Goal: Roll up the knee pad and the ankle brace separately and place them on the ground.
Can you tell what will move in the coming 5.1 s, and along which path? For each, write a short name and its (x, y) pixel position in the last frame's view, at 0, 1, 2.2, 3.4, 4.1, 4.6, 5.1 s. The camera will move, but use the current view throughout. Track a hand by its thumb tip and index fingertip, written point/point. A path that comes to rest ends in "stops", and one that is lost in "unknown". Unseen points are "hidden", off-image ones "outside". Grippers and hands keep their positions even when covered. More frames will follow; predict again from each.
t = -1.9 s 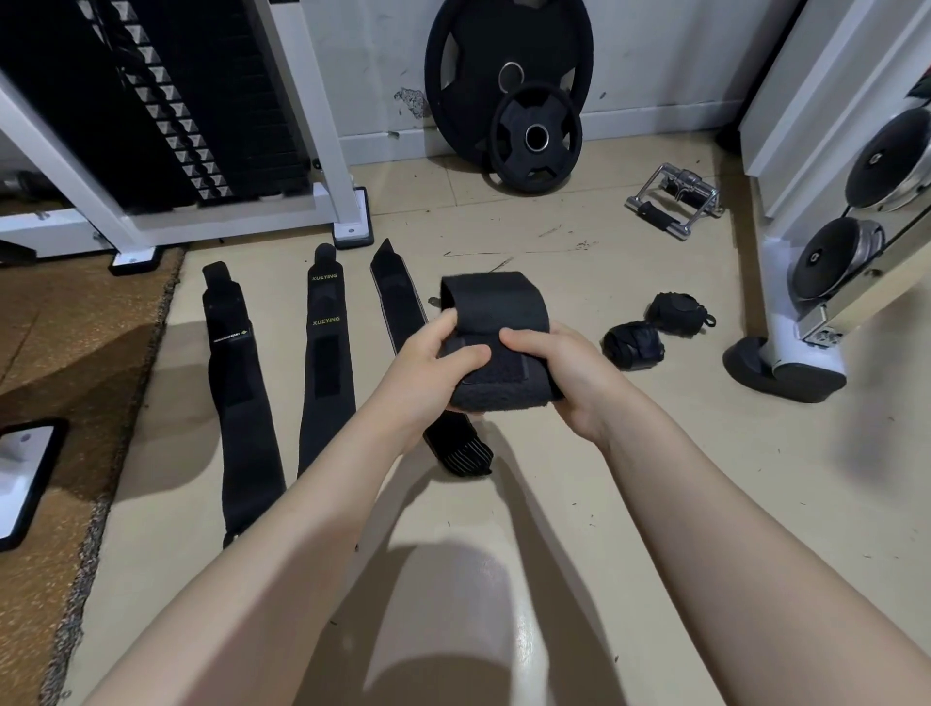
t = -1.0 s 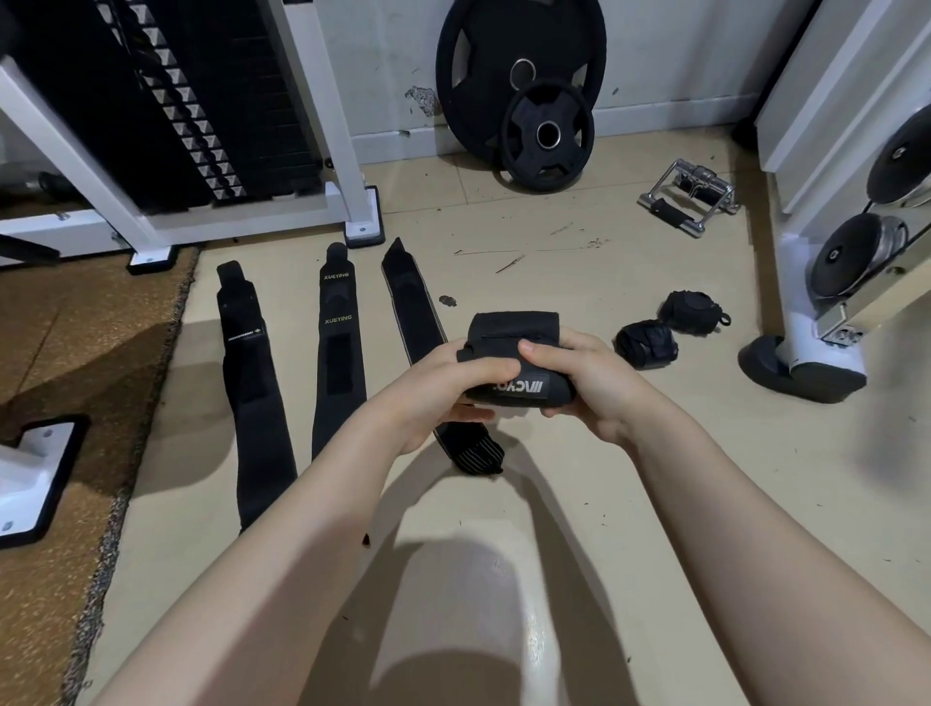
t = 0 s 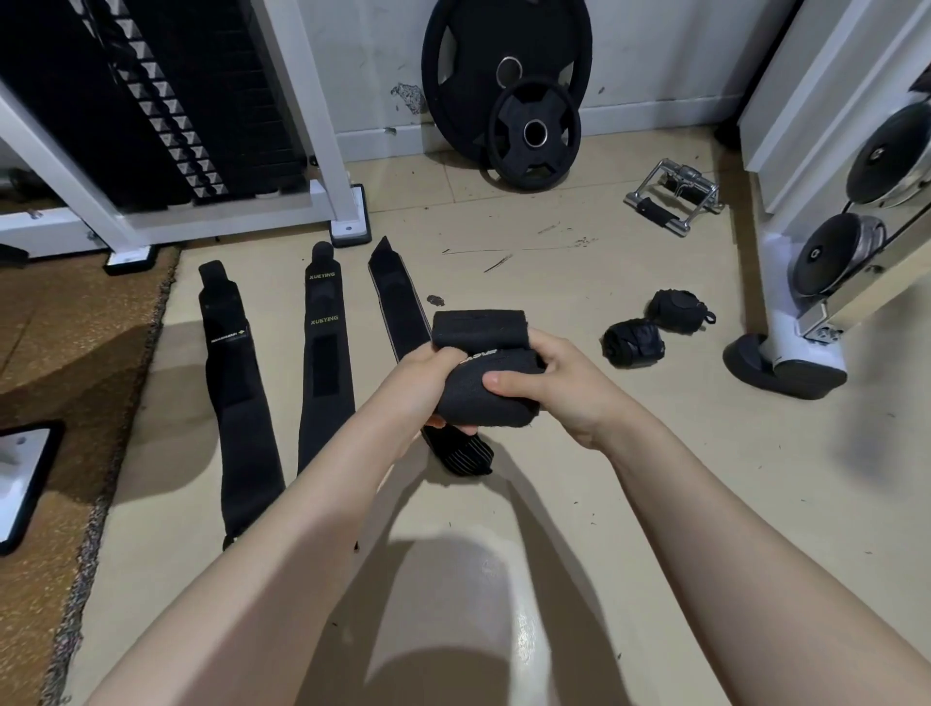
black wrap with white logo: (484, 371) (483, 360) (468, 338) (486, 338) (467, 352) (418, 326) (453, 354)
left hand: (467, 352)/(484, 355) (464, 345)/(471, 337) (466, 338)/(455, 318) (486, 326)/(473, 332) (476, 353)/(448, 316) (417, 339)/(401, 298) (445, 349)/(454, 331)
right hand: (481, 382)/(474, 339) (488, 333)/(464, 348) (483, 340)/(502, 364) (482, 355)/(493, 327) (498, 354)/(510, 344) (475, 348)/(497, 357) (480, 389)/(462, 382)

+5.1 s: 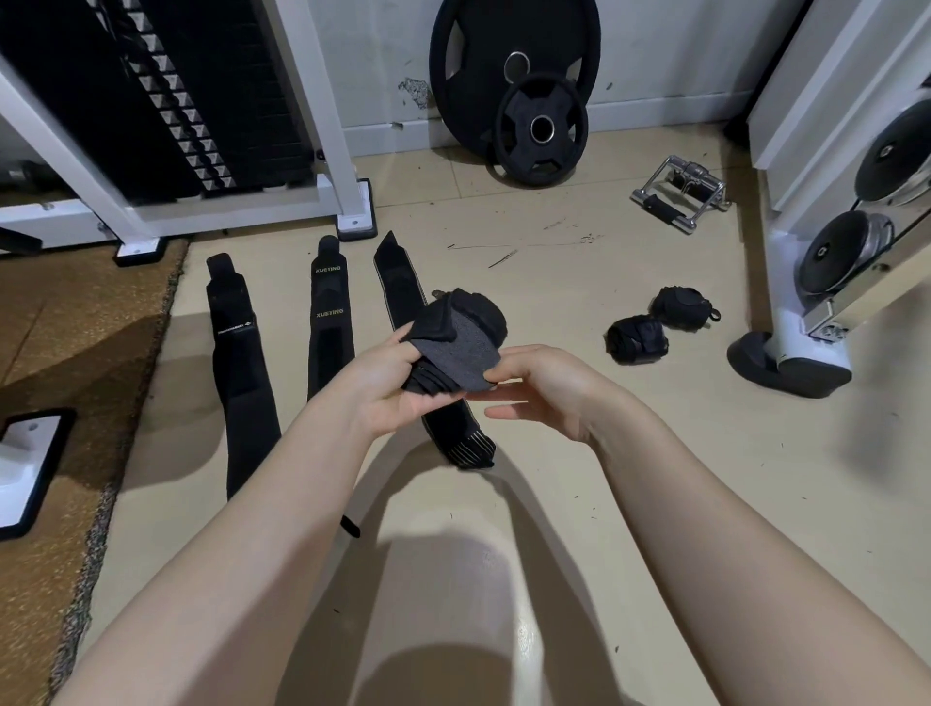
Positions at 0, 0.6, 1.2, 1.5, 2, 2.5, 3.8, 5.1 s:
black wrap with white logo: (455, 344) (478, 313) (511, 339) (487, 321) (519, 323) (563, 366) (551, 377) (551, 377)
black wrap with gray edging and striped end: (404, 303) (404, 303) (404, 303) (404, 303) (404, 303) (488, 315) (396, 375) (412, 399)
left hand: (448, 340)/(457, 323) (481, 331)/(497, 314) (541, 404)/(485, 279) (502, 302)/(471, 304) (530, 303)/(484, 283) (502, 348)/(472, 345) (384, 380)/(390, 377) (428, 393)/(423, 414)
right hand: (482, 380)/(464, 373) (503, 339)/(509, 328) (552, 288)/(489, 322) (501, 294)/(473, 321) (548, 288)/(503, 306) (557, 364)/(560, 363) (405, 375)/(397, 361) (429, 446)/(408, 443)

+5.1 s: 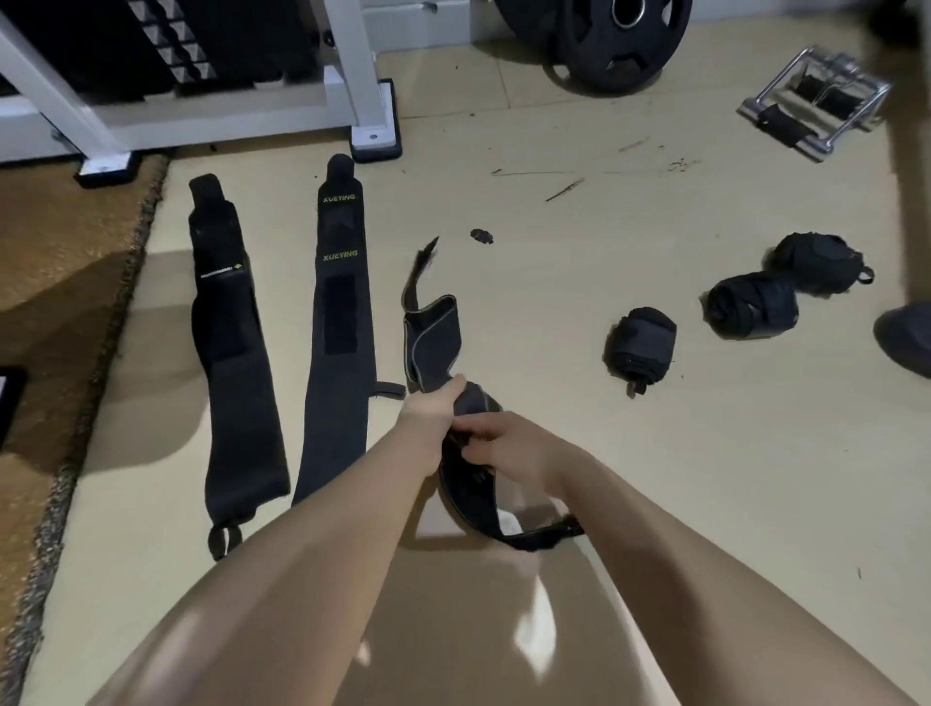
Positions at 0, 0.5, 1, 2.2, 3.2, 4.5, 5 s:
black wrap with gray edging and striped end: (457, 405) (458, 229) (426, 338) (501, 660) (387, 568) (394, 599) (457, 584)
left hand: (468, 372)/(459, 398) outside/(518, 96) (272, 172)/(228, 104) (385, 494)/(428, 479) (393, 527)/(323, 404) (372, 544)/(376, 467) (380, 533)/(449, 524)
right hand: (470, 451)/(440, 443) (468, 145)/(485, 157) (440, 251)/(475, 22) (489, 552)/(435, 576) outside/(442, 697) (412, 643)/(447, 622) (476, 509)/(534, 465)

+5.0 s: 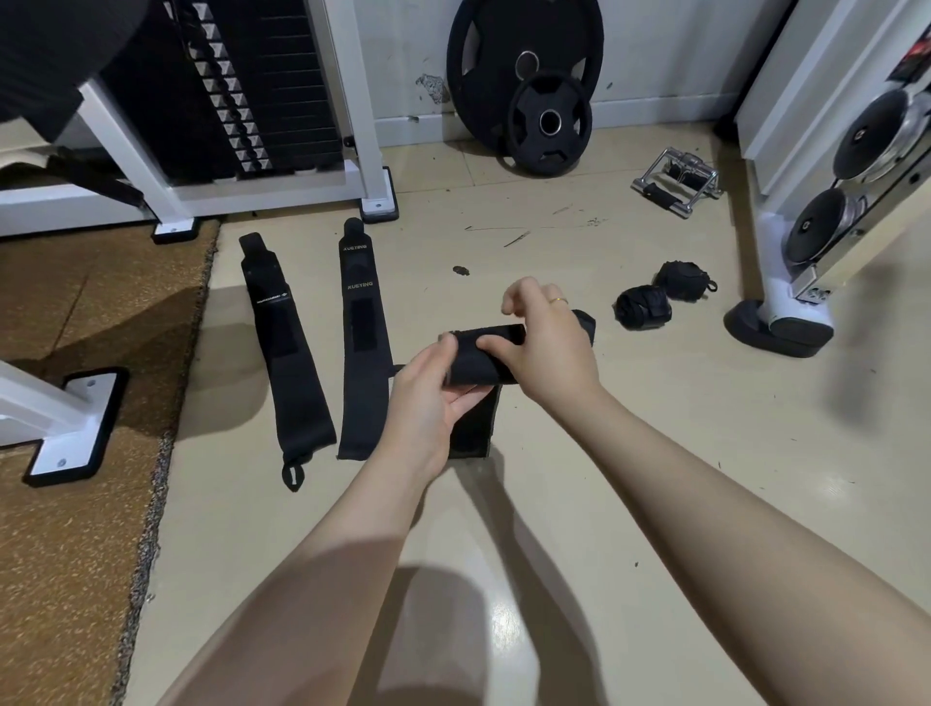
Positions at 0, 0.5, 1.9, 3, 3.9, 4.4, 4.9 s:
black wrap with gray edging and striped end: (477, 367) (453, 379) (484, 244) outside outside outside (645, 66)
left hand: (448, 342)/(474, 340) (443, 361)/(440, 353) (480, 238)/(486, 169) outside outside outside (600, 57)/outside
right hand: (483, 332)/(503, 314) (463, 353)/(453, 340) (481, 233)/(476, 235) outside outside outside outside

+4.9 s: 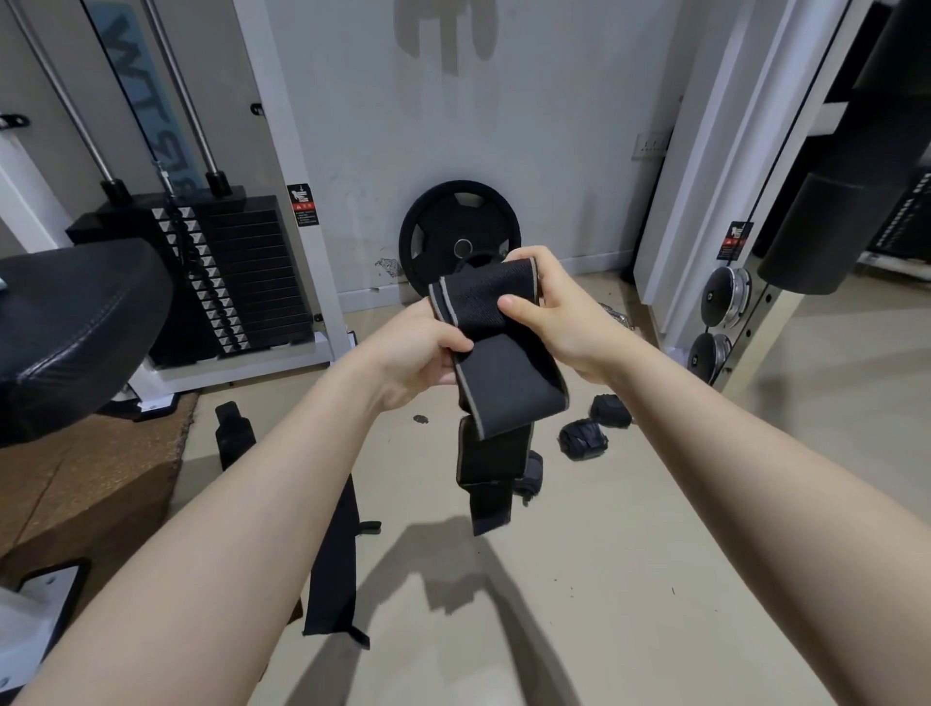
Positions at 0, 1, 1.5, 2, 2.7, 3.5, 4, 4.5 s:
black wrap with gray edging and striped end: (499, 346) (519, 359) (489, 348) (461, 342) (487, 350) (430, 351) (444, 361) (456, 383)
left hand: (471, 342)/(495, 303) (488, 326)/(494, 288) (453, 308)/(467, 311) (435, 316)/(423, 301) (442, 375)/(489, 341) (431, 355)/(422, 338) (442, 360)/(447, 339) (448, 379)/(457, 363)
right hand: (499, 298)/(500, 272) (506, 299)/(495, 289) (502, 287)/(506, 288) (512, 312)/(483, 348) (489, 319)/(491, 349) (472, 389)/(464, 372) (466, 351)/(471, 357) (467, 351)/(459, 354)

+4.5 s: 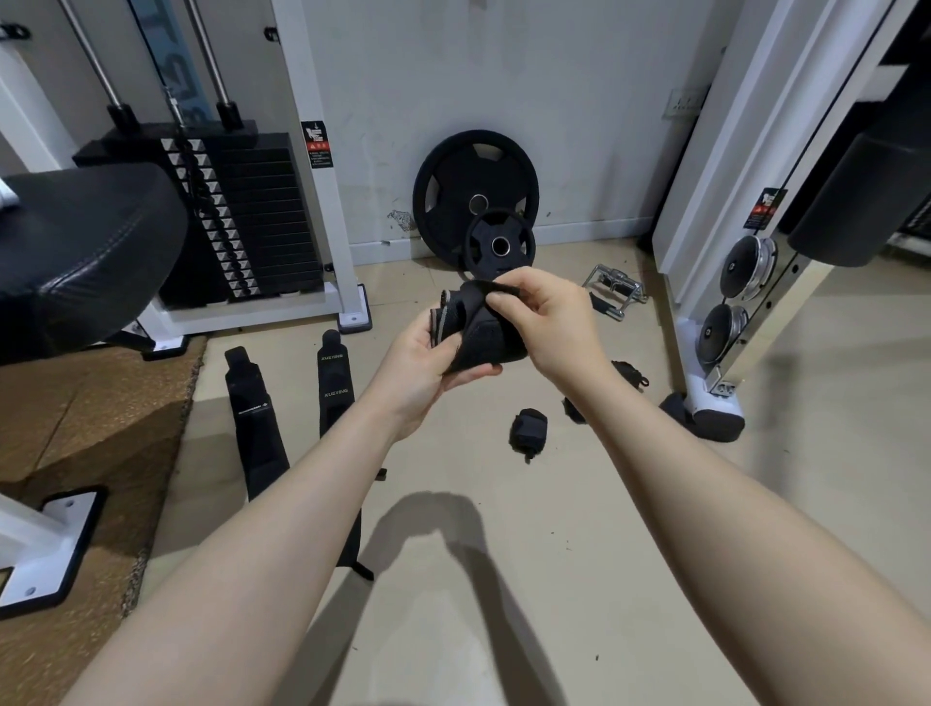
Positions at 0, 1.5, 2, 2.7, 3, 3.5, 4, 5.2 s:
black wrap with gray edging and striped end: (479, 326) (530, 315) (502, 386) (474, 438) stops
black wrap with yellow lettering: (336, 390) (336, 390) (336, 390) (343, 451) (340, 451) (383, 435) (440, 498) (420, 521)
left hand: (470, 323)/(480, 307) (564, 302)/(529, 301) (467, 350)/(429, 360) (354, 485)/(350, 474) (329, 506)/(319, 501) (389, 435)/(393, 433) (429, 512)/(435, 514) (434, 502)/(440, 520)
right hand: (491, 296)/(482, 298) (570, 289)/(508, 314) (500, 390)/(515, 383) (473, 454)/(486, 433) (379, 501)/(373, 496) (412, 446)/(407, 440) (496, 516)/(491, 522) (448, 516)/(430, 520)

